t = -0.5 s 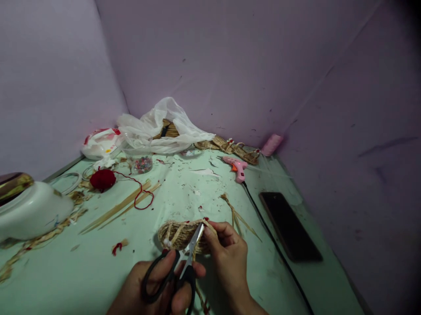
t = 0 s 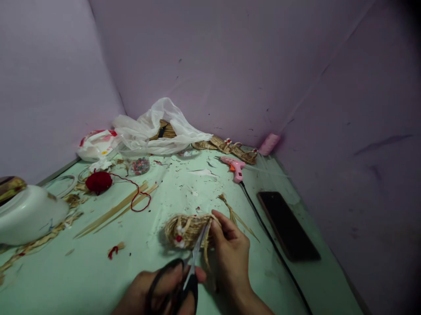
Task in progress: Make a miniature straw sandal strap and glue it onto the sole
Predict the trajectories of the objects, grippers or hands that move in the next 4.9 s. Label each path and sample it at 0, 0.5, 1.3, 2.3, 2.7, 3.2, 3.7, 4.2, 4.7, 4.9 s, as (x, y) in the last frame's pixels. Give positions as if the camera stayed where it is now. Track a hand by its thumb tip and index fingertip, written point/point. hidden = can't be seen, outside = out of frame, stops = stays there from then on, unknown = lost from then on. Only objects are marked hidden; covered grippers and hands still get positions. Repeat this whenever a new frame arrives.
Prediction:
black-handled scissors: (186, 274) (146, 249) (108, 225) stops
miniature woven straw sandal with beads: (188, 232) (188, 232) (190, 237) (185, 220) (186, 220) (187, 218) (199, 210) (196, 214) stops
right hand: (212, 220)/(210, 213) (206, 223)/(207, 213) (201, 228)/(200, 219) (201, 224)/(194, 222) (195, 235)/(192, 232) (198, 232)/(191, 229) (206, 223)/(203, 221) (201, 226)/(195, 223) (206, 221)/(195, 220) (204, 222)/(195, 220)

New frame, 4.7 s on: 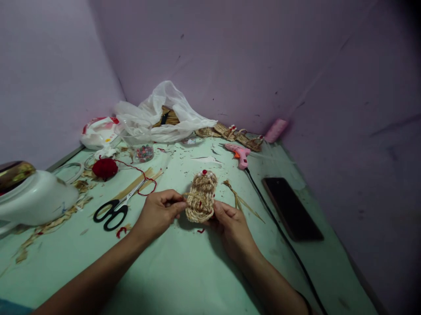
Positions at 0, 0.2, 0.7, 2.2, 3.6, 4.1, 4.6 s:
miniature woven straw sandal with beads: (201, 197) (202, 197) (202, 196) (193, 195) (194, 196) (200, 206) (203, 210)
left hand: (188, 205)/(186, 205) (189, 205)/(186, 204) (189, 206)/(184, 202) (199, 212)/(197, 211) (202, 216)/(198, 214) (202, 228)/(200, 219) (192, 222)/(197, 211)
right hand: (213, 202)/(201, 202) (212, 204)/(202, 202) (213, 203)/(202, 201) (205, 218)/(200, 209) (209, 218)/(205, 218) (208, 221)/(208, 208) (222, 210)/(218, 214)

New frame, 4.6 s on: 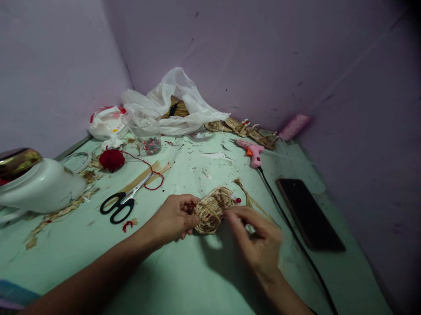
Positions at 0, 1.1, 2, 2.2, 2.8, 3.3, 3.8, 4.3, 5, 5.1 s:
miniature woven straw sandal with beads: (213, 210) (197, 247) (194, 252) (194, 251) (194, 248) (195, 250) (193, 254) (199, 246) (198, 259) (200, 259)
left hand: (202, 222)/(206, 210) (209, 221)/(206, 221) (209, 228)/(205, 228) (209, 228)/(205, 229) (206, 226)/(204, 225) (202, 224)/(204, 222) (204, 224)/(204, 224) (208, 220)/(206, 219) (202, 227)/(203, 228) (204, 227)/(204, 227)
right hand: (236, 213)/(231, 216) (213, 224)/(212, 229) (210, 236)/(214, 237) (209, 235)/(213, 236) (207, 227)/(213, 234) (208, 226)/(208, 231) (206, 227)/(214, 234) (209, 224)/(214, 224) (205, 230)/(214, 236) (203, 228)/(213, 234)

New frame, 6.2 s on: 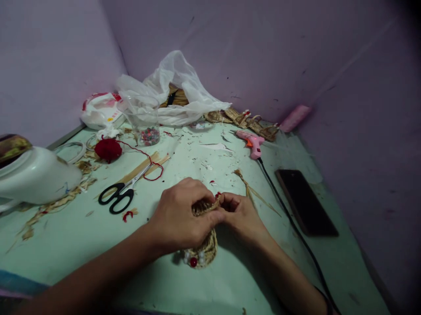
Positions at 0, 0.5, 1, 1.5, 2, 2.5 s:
miniature woven straw sandal with beads: (203, 238) (201, 230) (205, 223) (207, 230) (215, 243) (210, 232)
left hand: (218, 208)/(212, 207) (199, 198)/(203, 199) (181, 174)/(186, 180) (214, 208)/(210, 202) (223, 205)/(224, 207) (209, 196)/(213, 201)

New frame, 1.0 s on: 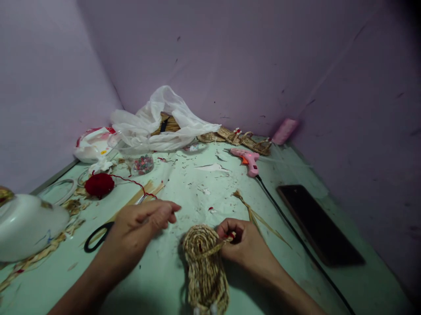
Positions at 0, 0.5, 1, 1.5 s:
miniature woven straw sandal with beads: (205, 269) (208, 281) (218, 301) (212, 283)
left hand: (172, 213)/(179, 217) (213, 250)/(209, 240) (221, 249)/(224, 249) (207, 234)/(211, 240)

